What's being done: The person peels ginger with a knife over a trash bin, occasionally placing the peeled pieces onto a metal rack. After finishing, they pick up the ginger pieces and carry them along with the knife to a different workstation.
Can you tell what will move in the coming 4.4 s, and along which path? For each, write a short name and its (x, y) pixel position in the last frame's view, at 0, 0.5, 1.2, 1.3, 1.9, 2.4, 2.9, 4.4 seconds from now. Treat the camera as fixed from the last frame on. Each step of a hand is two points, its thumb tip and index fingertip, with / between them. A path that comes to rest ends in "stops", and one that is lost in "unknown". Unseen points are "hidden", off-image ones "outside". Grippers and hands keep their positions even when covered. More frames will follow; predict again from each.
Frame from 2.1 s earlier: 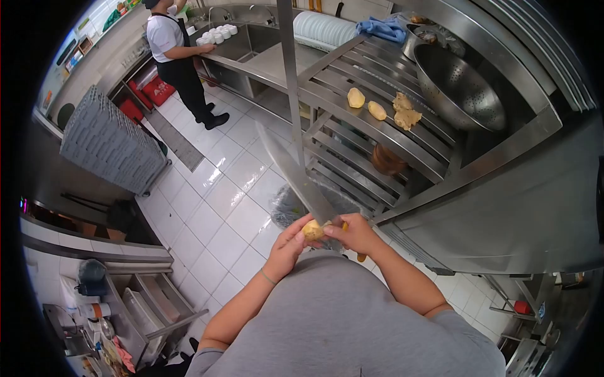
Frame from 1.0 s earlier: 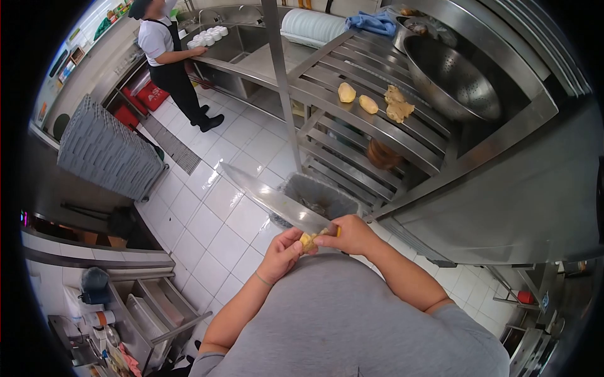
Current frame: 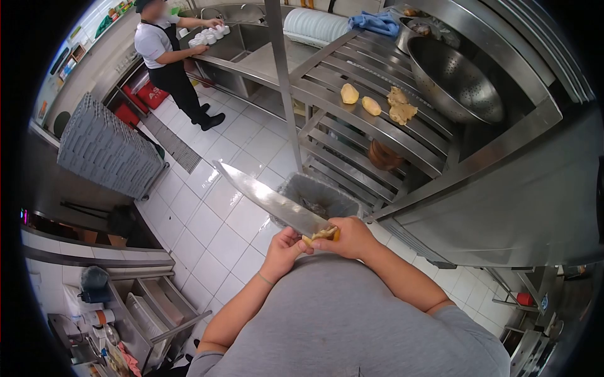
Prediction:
large knife with yellow handle: (288, 210) (310, 191) (301, 202) (300, 202) (292, 212) (300, 198) (293, 209) (303, 201)
left hand: (306, 239)/(310, 231) (311, 237)/(311, 218) (311, 235)/(312, 225) (311, 234)/(311, 224) (313, 240)/(308, 233) (299, 241)/(313, 219) stops
right hand: (313, 244)/(328, 235) (318, 229)/(324, 228) (318, 232)/(336, 226) (318, 232)/(337, 226) (317, 239)/(335, 233) (317, 235)/(330, 241) (316, 242)/(323, 237) (319, 236)/(333, 231)

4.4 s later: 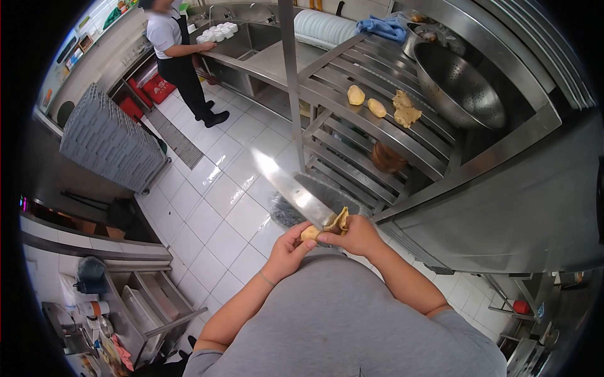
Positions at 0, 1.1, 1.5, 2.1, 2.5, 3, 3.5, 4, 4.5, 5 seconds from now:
large knife with yellow handle: (306, 199) (293, 209) (305, 195) (297, 197) (296, 203) (307, 189) (300, 196) (299, 197) (297, 200) (314, 178)
small mostly peeled ginger piece: (310, 233) (305, 236) (310, 229) (309, 235) (309, 235) (303, 225) (307, 233) (307, 234) (306, 234) (301, 220)
left hand: (314, 240)/(313, 221) (312, 237)/(315, 234) (307, 230)/(311, 211) (302, 239)/(316, 218) (306, 235)/(311, 214) (286, 224)/(305, 205) (291, 231)/(308, 213) (295, 237)/(309, 217) (301, 240)/(308, 215) (295, 224)/(299, 206)
right hand: (321, 234)/(335, 230) (318, 243)/(337, 236) (320, 228)/(332, 229) (317, 233)/(333, 239) (315, 234)/(322, 232) (321, 223)/(331, 227) (319, 231)/(331, 236) (318, 235)/(325, 234) (318, 239)/(325, 231) (331, 211)/(333, 213)

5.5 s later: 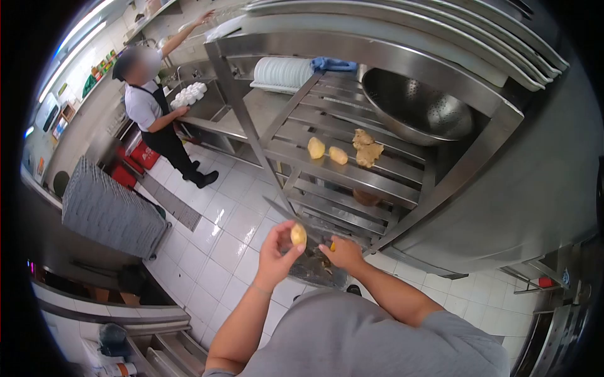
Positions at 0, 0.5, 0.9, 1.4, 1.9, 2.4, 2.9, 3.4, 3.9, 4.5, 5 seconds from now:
large knife with yellow handle: (310, 231) (333, 256) (337, 248) (340, 252) (313, 241) (283, 275) (287, 280) (285, 293) (287, 293) (296, 254) (306, 236)
small mostly peeled ginger piece: (298, 235) (293, 142) stops
knobbly ginger piece: (362, 139) (362, 139) (364, 138) (331, 135) (289, 282) (299, 299) (305, 300) (314, 304) (317, 299) (297, 277) (293, 280)
left hand: (303, 244)/(293, 221) (300, 143)/(294, 125) (361, 131)/(358, 113) (319, 134)/(319, 125) (283, 290)/(280, 271) (289, 306)/(291, 288) (296, 306)/(298, 288) (299, 299)/(305, 289) (302, 291)/(308, 283) (291, 278)/(292, 265) (295, 287)/(287, 271)
right hand: (320, 246)/(333, 240) (345, 270)/(353, 268) (353, 270)/(358, 268) (359, 271)/(364, 268) (329, 279)/(335, 269) (312, 307)/(319, 286) (318, 309)/(332, 287) (320, 306)/(339, 286) (323, 298)/(337, 281) (313, 288)/(328, 277) (331, 255)/(335, 247)

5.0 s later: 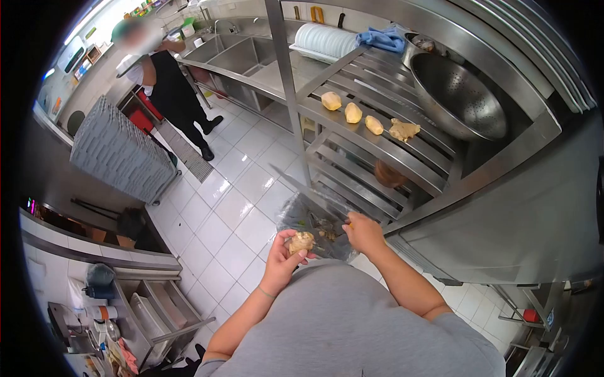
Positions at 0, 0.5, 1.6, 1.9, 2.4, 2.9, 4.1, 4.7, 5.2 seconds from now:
large knife with yellow handle: (323, 201) (310, 203) (298, 229) (305, 226) (302, 223) (304, 213) (299, 224) (311, 208) (308, 210)
knobbly ginger piece: (301, 242) (304, 243) (308, 258) (309, 258) (311, 256) (309, 249) (311, 257) (311, 250) (305, 251)
left hand: (303, 249)/(298, 232) (312, 252)/(305, 228) (315, 266)/(311, 250) (317, 266)/(313, 249) (317, 264)/(313, 246) (317, 257)/(313, 237) (322, 264)/(320, 248) (319, 260)/(320, 243) (316, 255)/(315, 242)
right hand: (344, 225)/(349, 218) (318, 245)/(330, 240) (321, 262)/(336, 251) (323, 261)/(336, 252) (322, 259)/(336, 253) (320, 251)/(336, 247) (317, 260)/(334, 254) (324, 241)/(330, 245) (324, 242)/(331, 241)

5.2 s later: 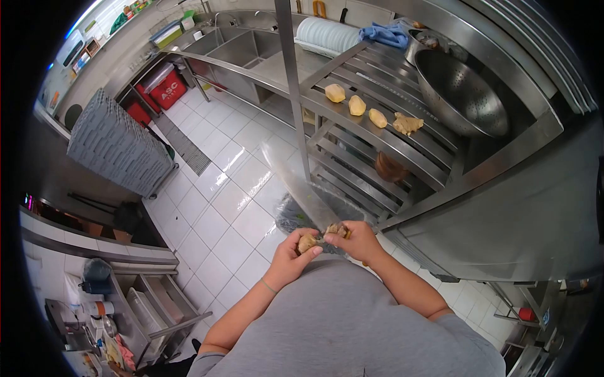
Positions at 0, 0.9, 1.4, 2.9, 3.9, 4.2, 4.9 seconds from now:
large knife with yellow handle: (311, 202) (300, 209) (305, 209) (301, 205) (294, 218) (318, 193) (296, 209)
left hand: (319, 247)/(318, 234) (323, 253)/(311, 238) (322, 252)/(310, 235) (319, 253)/(313, 229) (318, 259)/(312, 247) (314, 247)/(308, 229) (314, 250)/(305, 230)
right hand: (326, 235)/(332, 234) (319, 245)/(337, 242) (320, 244)/(340, 242) (320, 247)/(330, 237) (318, 251)/(328, 242) (335, 219)/(338, 225) (316, 244)/(325, 236)

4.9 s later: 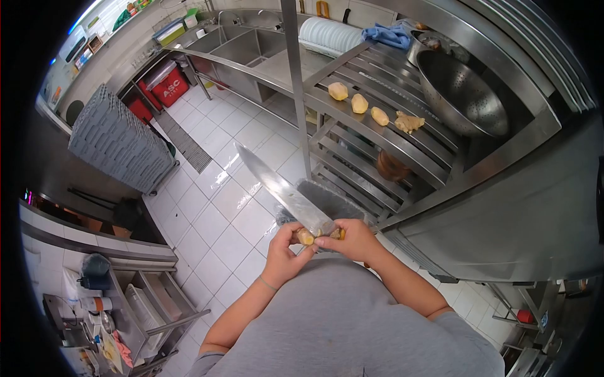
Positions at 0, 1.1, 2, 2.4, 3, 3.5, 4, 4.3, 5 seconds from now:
large knife with yellow handle: (298, 205) (311, 198) (301, 209) (295, 216) (303, 201) (300, 205) (296, 208) (294, 210) (324, 187)
left hand: (315, 246)/(306, 225) (320, 241)/(313, 222) (321, 247)/(314, 235) (322, 248)/(308, 247) (309, 241)/(317, 220) (314, 245)/(318, 229) (318, 247)/(322, 237) (320, 246)/(323, 238) (316, 241)/(313, 224)
right hand: (318, 239)/(326, 232) (323, 233)/(332, 231) (322, 241)/(338, 236) (321, 242)/(341, 236) (321, 236)/(329, 238) (319, 241)/(329, 235) (318, 244)/(326, 236) (318, 245)/(324, 238) (329, 221)/(343, 214)

